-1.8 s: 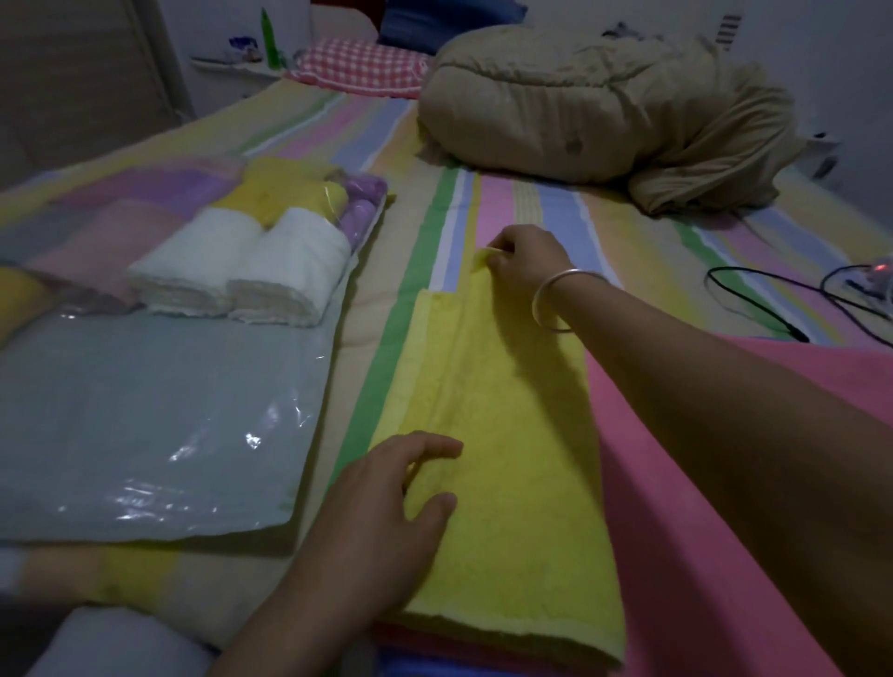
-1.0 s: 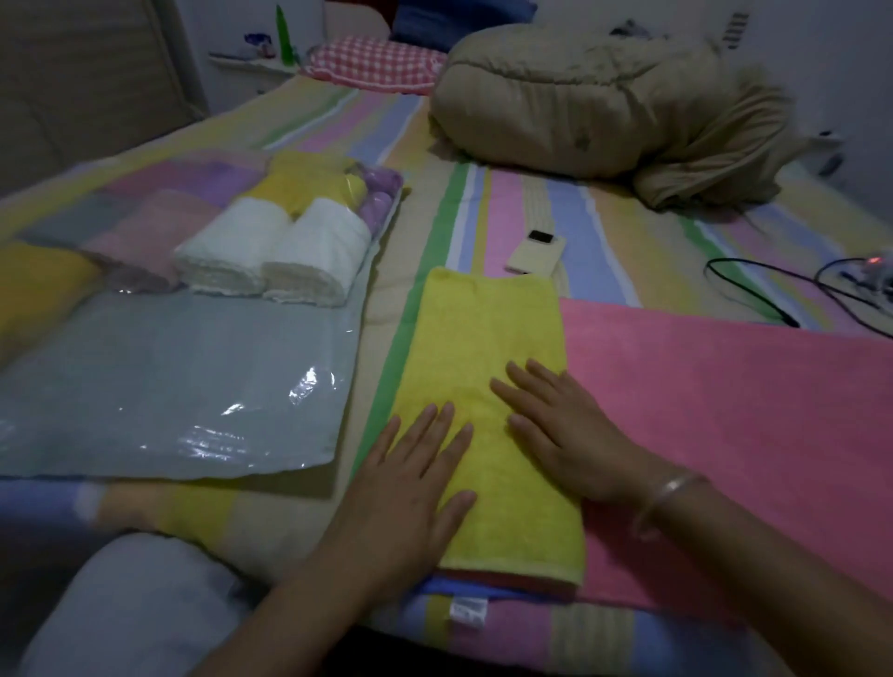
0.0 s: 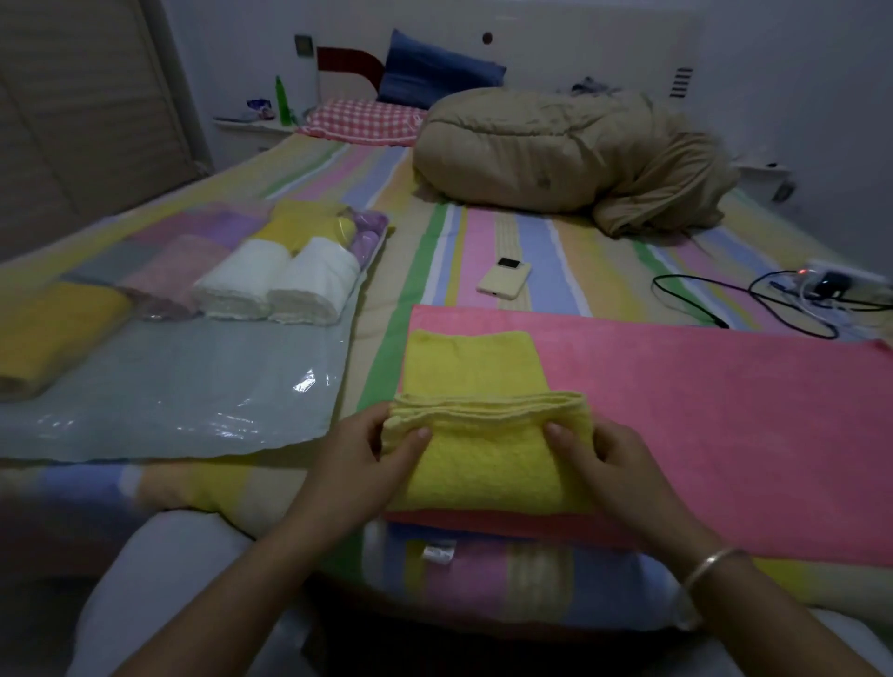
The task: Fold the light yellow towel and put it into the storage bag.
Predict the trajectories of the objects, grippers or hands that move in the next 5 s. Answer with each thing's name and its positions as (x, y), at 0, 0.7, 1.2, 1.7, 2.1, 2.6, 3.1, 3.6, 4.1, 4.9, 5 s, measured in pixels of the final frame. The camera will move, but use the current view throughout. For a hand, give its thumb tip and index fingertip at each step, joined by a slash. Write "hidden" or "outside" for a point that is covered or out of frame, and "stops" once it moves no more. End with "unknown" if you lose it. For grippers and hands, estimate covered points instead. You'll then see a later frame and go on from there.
light yellow towel: (486, 426) (487, 429) (480, 370) (480, 377) (438, 413) (233, 460) (36, 572) (149, 439) (182, 359) (170, 334) (166, 322)
clear plastic storage bag: (195, 324) (195, 324) (195, 324) (195, 324) (195, 324) (195, 324) (191, 318) (159, 309) (153, 318) (132, 319) (134, 319)
left hand: (429, 437)/(432, 428) (439, 514)/(473, 448) (446, 323)/(431, 322) (448, 327)/(426, 305) (395, 379)/(395, 354) (89, 442)/(79, 345) outside outside/(15, 407) (109, 339)/(97, 309) (162, 367)/(144, 326) (180, 391)/(149, 352)
right hand: (540, 421)/(547, 452) (539, 422)/(543, 441) (518, 346)/(539, 334) (506, 339)/(527, 352) (451, 345)/(444, 312) (170, 364)/(186, 355) (194, 436)/(196, 403) (157, 323)/(177, 335) (151, 332)/(160, 341) (164, 375)/(175, 375) (166, 392)/(179, 387)

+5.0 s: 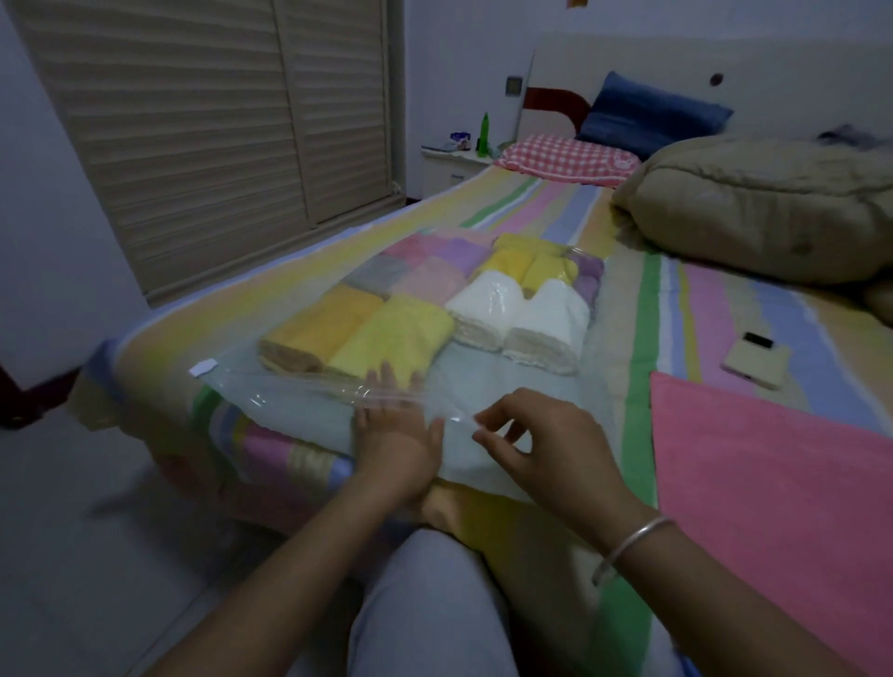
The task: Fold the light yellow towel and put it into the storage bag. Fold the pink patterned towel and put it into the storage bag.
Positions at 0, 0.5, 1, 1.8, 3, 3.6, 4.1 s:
pink bunny-patterned towel: (788, 503) (788, 503) outside outside outside outside (875, 592)
clear plastic storage bag: (426, 342) (567, 378) stops
left hand: (436, 414)/(413, 369) outside outside outside outside outside (808, 543)/(792, 570)
right hand: (473, 431)/(480, 428) outside outside outside outside outside (808, 360)/(813, 365)

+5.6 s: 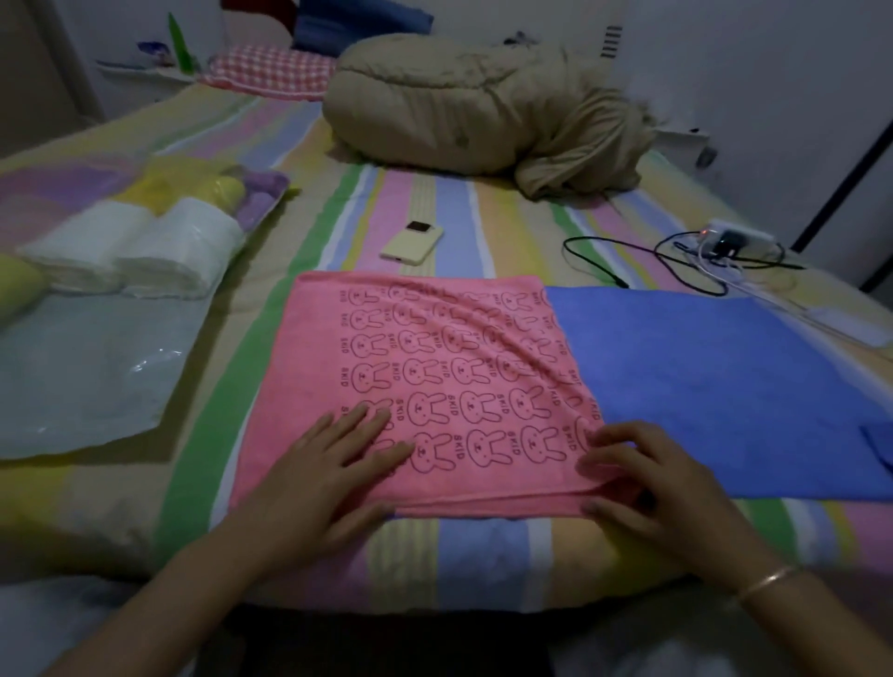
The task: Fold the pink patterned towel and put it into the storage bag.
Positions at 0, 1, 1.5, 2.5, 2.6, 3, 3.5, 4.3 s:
pink bunny-patterned towel: (426, 384) (433, 392) (430, 382) (444, 392) (442, 396) (427, 390) (409, 387) (394, 399)
left hand: (397, 501)/(412, 438) (371, 504)/(374, 469) (395, 461)/(358, 474) (412, 280)/(400, 253) (446, 281)/(444, 241) (506, 327)/(514, 308) (400, 312)/(436, 343) (395, 423)/(394, 426)
right hand: (587, 500)/(581, 463) (591, 502)/(582, 475) (532, 408)/(528, 390) (542, 289)/(558, 303) (538, 294)/(552, 314) (534, 279)/(550, 296) (391, 264)/(405, 269) (361, 286)/(357, 280)

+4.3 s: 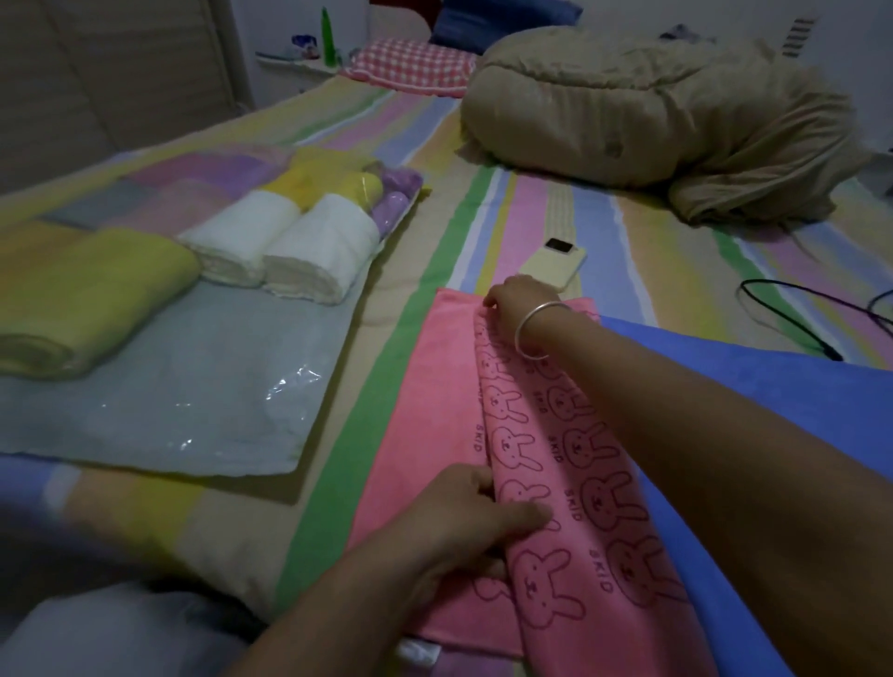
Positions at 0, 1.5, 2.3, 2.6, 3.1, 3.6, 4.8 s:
pink bunny-patterned towel: (530, 461) (490, 444) (525, 485) (510, 468) (510, 452) (508, 454) (501, 372)
left hand: (549, 511)/(541, 508) (455, 545)/(472, 510) (396, 540)/(427, 507) (432, 457)/(431, 441) (489, 485)/(494, 418) (468, 560)/(500, 459) (488, 372)/(518, 291)
right hand: (498, 311)/(492, 302) (593, 595)/(544, 513) (701, 542)/(677, 561) (615, 464)/(602, 479) (588, 464)/(603, 509) (591, 593)/(549, 467) (545, 339)/(558, 345)

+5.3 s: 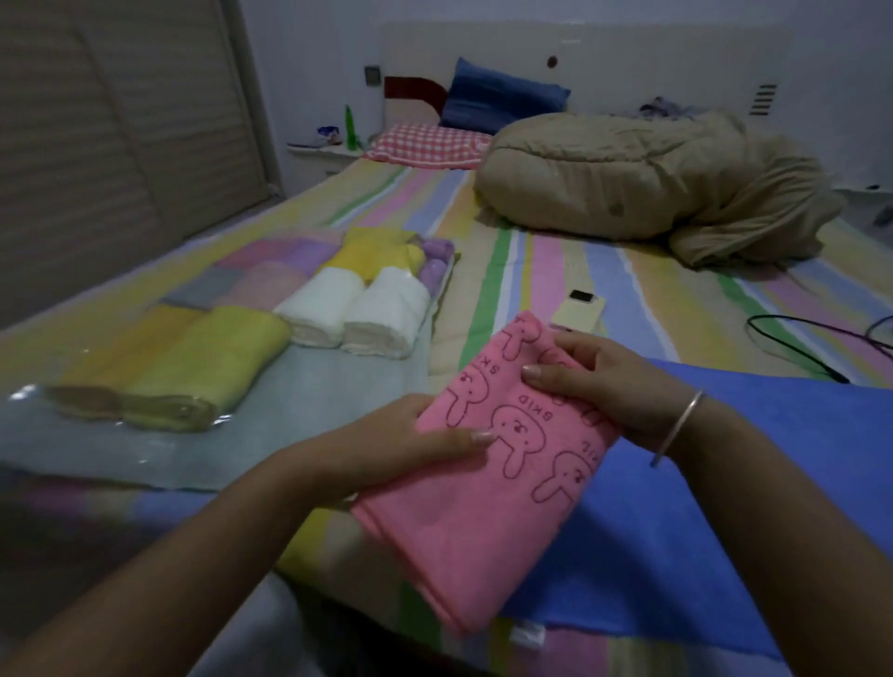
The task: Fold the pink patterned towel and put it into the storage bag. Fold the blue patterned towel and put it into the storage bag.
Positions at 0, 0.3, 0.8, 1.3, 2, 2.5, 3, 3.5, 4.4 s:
pink bunny-patterned towel: (488, 468) (302, 524) (136, 609) (173, 548) (304, 403) (321, 379) (298, 372) stops
blue bunny-patterned towel: (739, 516) (739, 516) (739, 516) (739, 516) (739, 516) (739, 516) (739, 516) (739, 516) (699, 486)
clear plastic storage bag: (272, 349) (272, 349) (273, 350) (261, 340) (261, 349) (258, 351) (256, 353) (317, 353) (317, 353)
left hand: (503, 449)/(499, 439) (255, 495)/(245, 392) (74, 590)/(127, 557) (35, 566)/(162, 485) (268, 390)/(285, 389) (289, 374)/(288, 370) (317, 417)/(314, 417) (430, 531)/(424, 535) (872, 595)/(834, 550)
right hand: (525, 373)/(504, 357) (367, 375)/(358, 373) (297, 481)/(302, 451) (286, 393)/(305, 398) (300, 385)/(300, 382) (296, 399)/(300, 401) (296, 397)/(298, 401) (473, 465)/(462, 456) outside

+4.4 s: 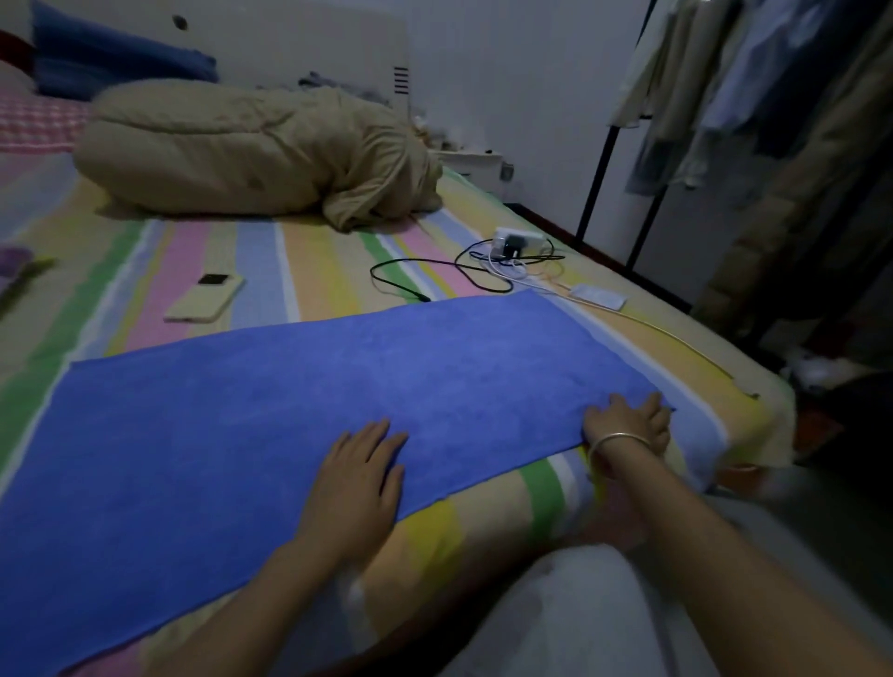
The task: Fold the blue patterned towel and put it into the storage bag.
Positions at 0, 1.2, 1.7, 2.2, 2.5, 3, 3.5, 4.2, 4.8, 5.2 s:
blue bunny-patterned towel: (335, 426) (283, 451) (282, 458) (272, 453) (255, 460) (219, 462) (232, 446) (253, 443) (170, 454) (168, 485)
left hand: (400, 460)/(399, 436) (179, 425)/(174, 426) (205, 443)/(184, 438) (154, 464)/(161, 418) (63, 528)/(68, 475) (33, 543)/(35, 514) (44, 599)/(45, 535) (174, 498)/(173, 454) (32, 469)/(82, 465) (66, 500)/(62, 485)
right hand: (593, 403)/(617, 395) (278, 351)/(265, 343) (232, 318)/(278, 316) (208, 288)/(202, 289) (131, 325)/(134, 328) (143, 369)/(148, 342) (342, 533)/(341, 492) (399, 487)/(439, 448) (63, 511)/(71, 476) (123, 368)/(116, 366)

